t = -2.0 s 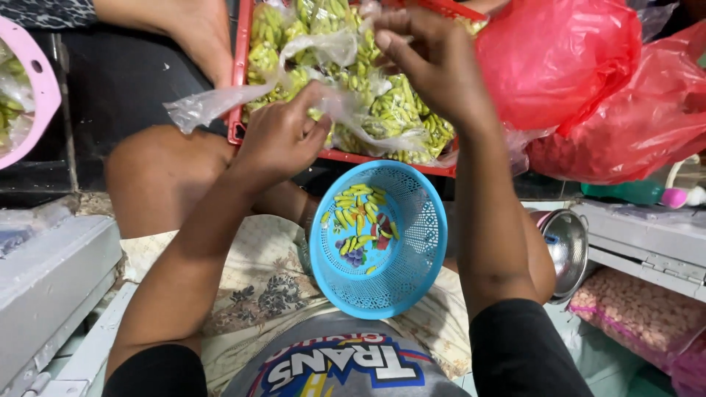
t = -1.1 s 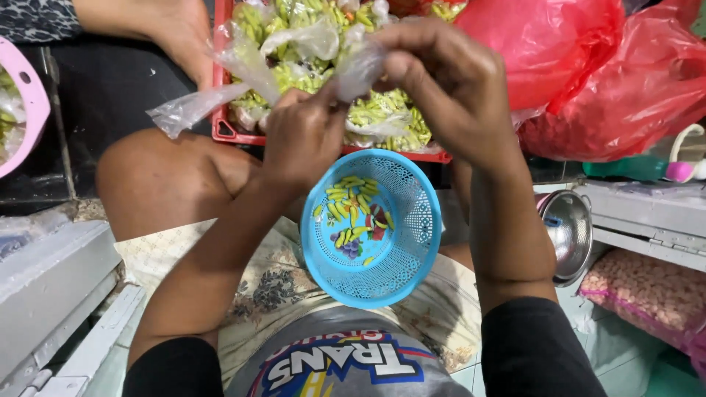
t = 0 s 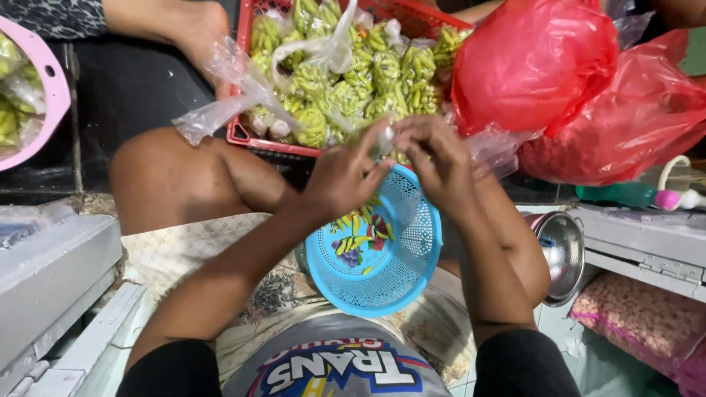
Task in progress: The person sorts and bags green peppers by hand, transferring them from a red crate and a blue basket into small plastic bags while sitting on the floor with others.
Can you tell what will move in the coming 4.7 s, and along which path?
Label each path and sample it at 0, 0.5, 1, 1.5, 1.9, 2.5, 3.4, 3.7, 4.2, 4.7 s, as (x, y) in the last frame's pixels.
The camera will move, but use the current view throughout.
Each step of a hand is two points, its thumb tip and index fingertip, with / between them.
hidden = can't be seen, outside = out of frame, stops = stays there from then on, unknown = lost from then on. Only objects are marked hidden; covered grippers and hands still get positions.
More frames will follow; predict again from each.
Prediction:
small clear bag of green peppers: (378, 146) (374, 173) (343, 126) (305, 74) hidden hidden hidden hidden hidden hidden
small clear bag of green peppers: hidden hidden hidden (358, 38) (319, 33) (348, 69) (304, 27) stops
small clear bag of green peppers: hidden hidden hidden hidden hidden hidden (388, 42) (397, 146) (354, 197) (350, 192)
left hand: (384, 160)/(383, 116) (387, 188)/(389, 171) (383, 176)/(345, 112) (338, 188)/(336, 151) (335, 184)/(344, 156) (332, 182)/(347, 167) (335, 179)/(346, 167) (334, 183)/(347, 168) (339, 222)/(352, 158) (338, 212)/(347, 166)
right hand: (398, 144)/(397, 142) (539, 167)/(543, 166) (425, 49)/(432, 40) (347, 57)/(355, 37) (347, 39)/(347, 35) (366, 53)/(354, 35) (394, 49)/(399, 23) (410, 118)/(401, 120) (357, 173)/(368, 186) (380, 231)/(374, 197)

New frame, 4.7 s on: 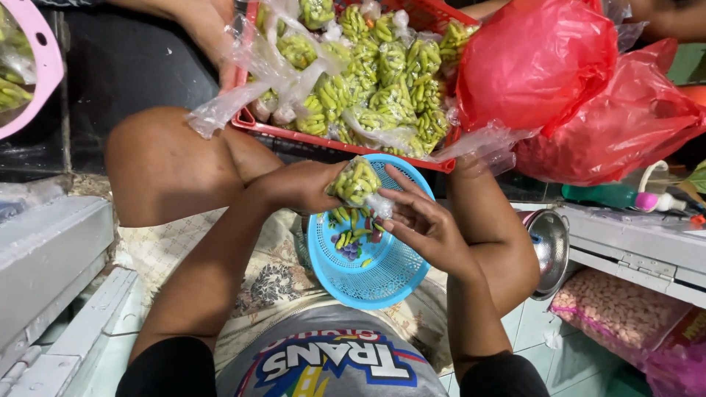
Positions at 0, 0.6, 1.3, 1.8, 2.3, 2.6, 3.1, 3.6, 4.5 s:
small clear bag of green peppers: (357, 184) (360, 181) (362, 182) (358, 185) (408, 97) (351, 10) (299, 10) stops
small clear bag of green peppers: hidden hidden hidden hidden hidden hidden (346, 28) (352, 21) (360, 142)
left hand: (345, 203)/(355, 157) (345, 200)/(357, 159) (346, 205)/(357, 170) (343, 199)/(354, 165) (339, 210)/(355, 179) (341, 210)/(354, 185) (341, 210)/(354, 185) (343, 204)/(354, 180) (343, 190)/(351, 172)
right hand: (388, 224)/(384, 190) (389, 186)/(390, 179) (391, 192)/(396, 184) (436, 200)/(453, 177) (560, 59)/(580, 38) outside outside (366, 27)/(377, 29) (383, 148)/(386, 124)

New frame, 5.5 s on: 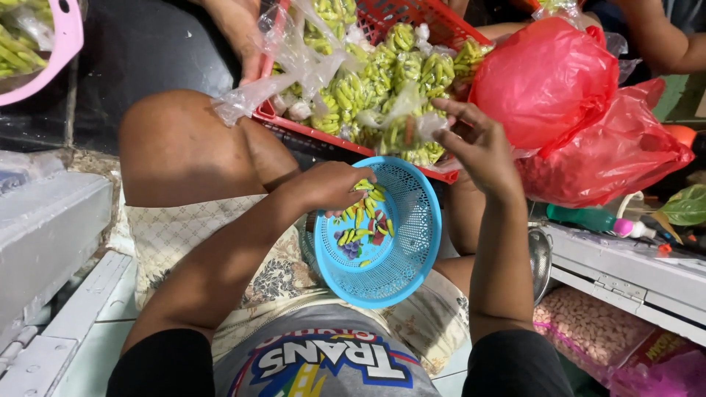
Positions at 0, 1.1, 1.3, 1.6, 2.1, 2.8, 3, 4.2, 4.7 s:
small clear bag of green peppers: (402, 130) (419, 124) (407, 114) (427, 117) (360, 18) stops
small clear bag of green peppers: (402, 37) (402, 37) (402, 37) (402, 37) (402, 37) (427, 31) (408, 130) (413, 140) (323, 24)
left hand: (361, 186)/(371, 169) (361, 186)/(371, 168) (360, 186)/(370, 168) (359, 193)/(369, 179) (359, 193)/(368, 179) (360, 191)/(370, 175) (364, 186)/(374, 167) (365, 217)/(385, 134) (359, 229)/(382, 172)
right hand: (434, 135)/(438, 102) (453, 135)/(463, 93) (475, 134)/(489, 97) (529, 70)/(523, 52) outside (446, 58)/(443, 55) (446, 154)/(444, 153) (593, 92)/(583, 78) (420, 55)/(433, 32)

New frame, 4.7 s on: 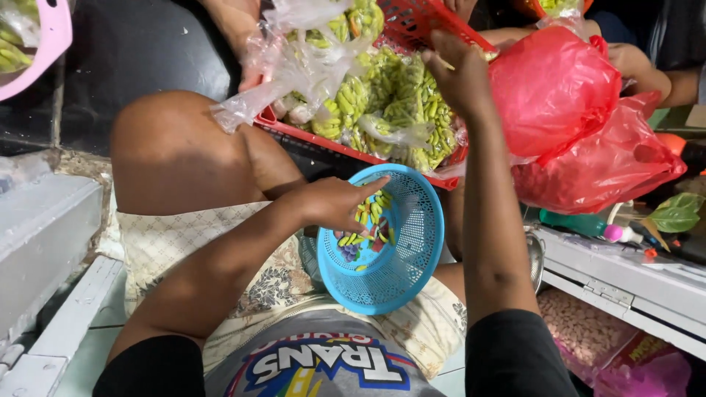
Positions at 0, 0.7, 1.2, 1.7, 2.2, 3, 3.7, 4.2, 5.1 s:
small clear bag of green peppers: hidden (438, 132) (433, 134) (445, 145) (432, 153) (438, 155) (451, 190) (404, 218) (431, 163)
left hand: (360, 233)/(384, 176) (362, 214)/(377, 179) (366, 209)/(378, 179) (362, 204)/(376, 178) (363, 200)/(376, 179) (357, 200)/(369, 180) stops
right hand: (424, 57)/(437, 34) (421, 163)/(424, 144) (438, 124)/(432, 98) (454, 165)/(462, 144) (438, 181)/(446, 169) (473, 182)/(487, 166) (598, 215)/(593, 218) (575, 249)/(572, 250) (644, 175)/(640, 167)

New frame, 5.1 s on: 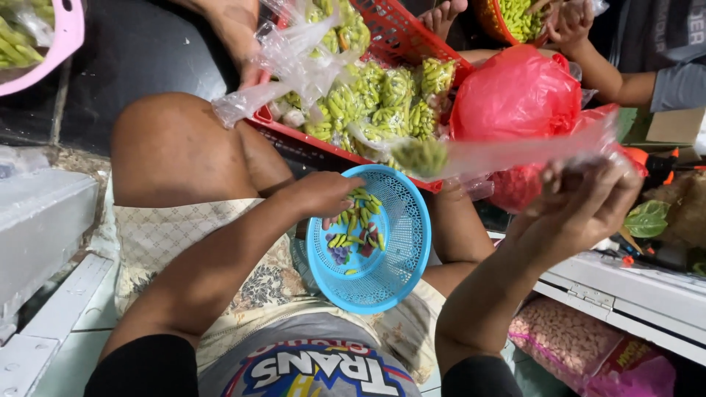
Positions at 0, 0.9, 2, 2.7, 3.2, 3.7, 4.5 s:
small clear bag of green peppers: (420, 157) (344, 30) stops
small clear bag of green peppers: (424, 117) (421, 116) (420, 102) (378, 224) (369, 198) (371, 196) (367, 205)
left hand: (344, 204)/(361, 184) (353, 205)/(364, 187) (352, 203)/(364, 184) (355, 200)/(367, 180) (349, 200)/(365, 178) (352, 206)/(371, 181) (356, 212)/(375, 192)
right hand: (613, 168)/(609, 162) (411, 102)/(417, 91) (431, 124)/(451, 105) (389, 237)/(397, 213) (378, 214)/(382, 191) (380, 216)/(380, 210) (376, 218)/(378, 209)

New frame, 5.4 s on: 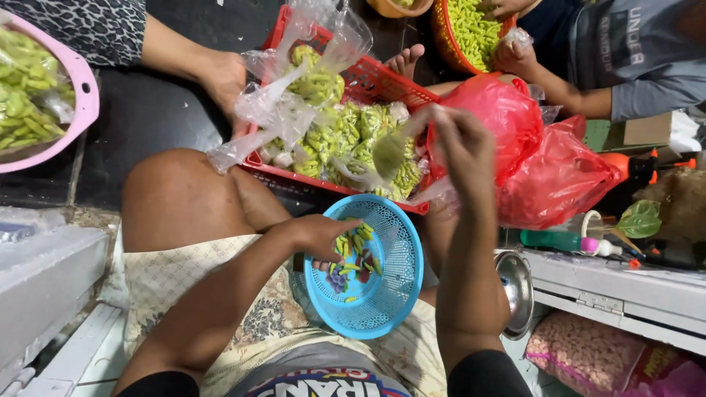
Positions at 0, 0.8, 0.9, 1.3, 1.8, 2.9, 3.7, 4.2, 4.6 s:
small clear bag of green peppers: (389, 152) (355, 84) (355, 84) (355, 84) hidden hidden hidden hidden hidden
small clear bag of green peppers: hidden (338, 167) (341, 145) (372, 122) (350, 92) hidden hidden hidden hidden
small clear bag of green peppers: hidden hidden hidden hidden (371, 170) (380, 177) (367, 231) (355, 233) (356, 248)
left hand: (340, 258)/(356, 220) (342, 245)/(355, 218) (341, 245)/(355, 219) (337, 251)/(355, 223) (342, 249)/(356, 223) (341, 246)/(353, 222) (346, 244)/(349, 234) (350, 247)/(357, 225) (347, 255)/(343, 256)
right hand: (425, 120)/(426, 119) (389, 189)/(387, 185) (404, 189)/(400, 185) (422, 108)/(417, 91) (362, 178)/(365, 157) (407, 172)/(406, 167) (388, 227)/(386, 222) (358, 229)/(361, 224) (430, 230)/(430, 231)

